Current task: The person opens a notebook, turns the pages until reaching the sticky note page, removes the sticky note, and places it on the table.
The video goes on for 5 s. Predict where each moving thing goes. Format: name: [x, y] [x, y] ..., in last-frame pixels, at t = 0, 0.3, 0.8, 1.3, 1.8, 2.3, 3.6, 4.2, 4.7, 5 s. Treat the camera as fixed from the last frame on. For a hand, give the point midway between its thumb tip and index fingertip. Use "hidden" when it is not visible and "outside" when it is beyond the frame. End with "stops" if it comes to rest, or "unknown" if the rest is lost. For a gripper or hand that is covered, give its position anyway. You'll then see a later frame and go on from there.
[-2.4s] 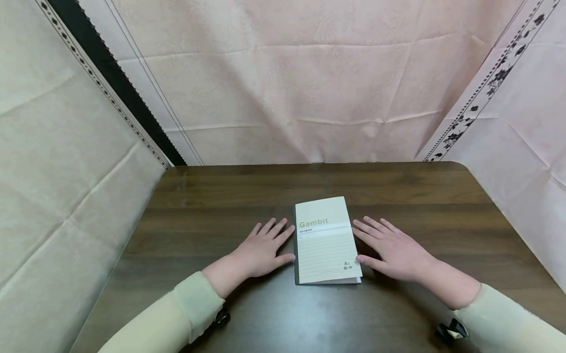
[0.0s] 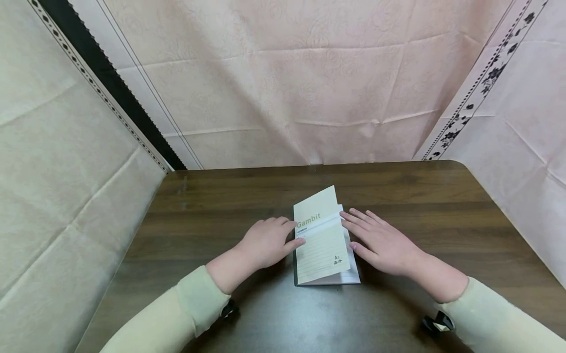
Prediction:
Gambit lined notebook: [322, 240] [324, 241] [325, 244] [326, 244] [324, 244] [320, 243] [302, 243] [294, 244] stops
left hand: [298, 234] [313, 226] [327, 224] [328, 224] [321, 223] [309, 221] [256, 227] [238, 245] [239, 251] [239, 250]

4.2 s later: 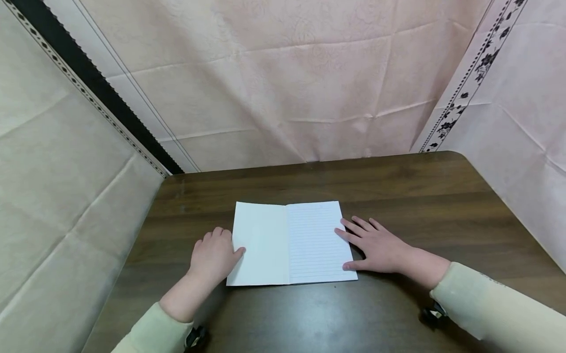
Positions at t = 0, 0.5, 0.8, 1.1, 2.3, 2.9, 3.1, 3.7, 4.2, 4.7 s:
left hand: [233, 246] [235, 252] [235, 251] [244, 246] [293, 248] [294, 249] unknown

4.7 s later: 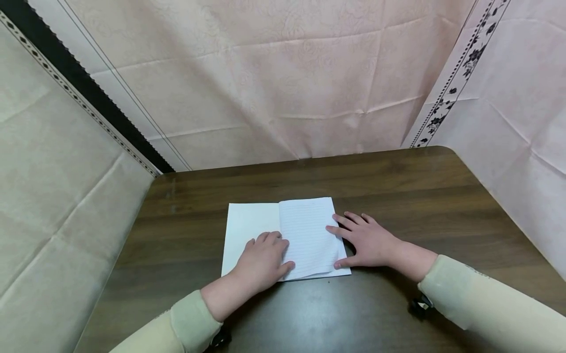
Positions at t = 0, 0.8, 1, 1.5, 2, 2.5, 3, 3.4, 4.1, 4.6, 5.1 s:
left hand: [287, 257] [302, 267] [306, 267] [311, 264] [311, 260] [312, 251] [308, 241] [288, 234] [246, 242] [237, 247] [226, 256]

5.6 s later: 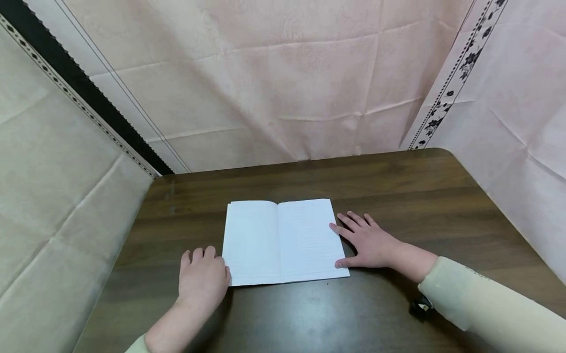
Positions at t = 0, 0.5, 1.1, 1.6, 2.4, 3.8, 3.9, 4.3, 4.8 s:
left hand: [219, 275] [220, 281] [222, 280] [223, 272] [273, 250] [284, 251] unknown

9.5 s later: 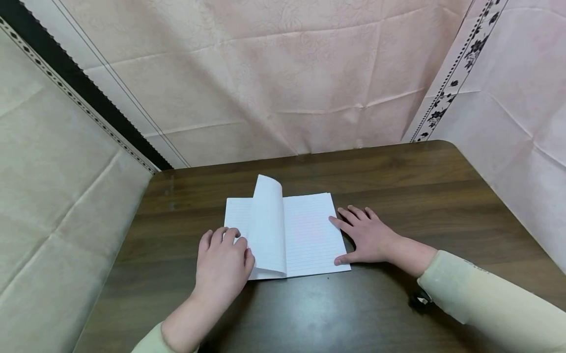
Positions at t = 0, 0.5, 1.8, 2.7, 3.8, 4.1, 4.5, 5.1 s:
left hand: [242, 251] [224, 266] [229, 268] [286, 244] unknown

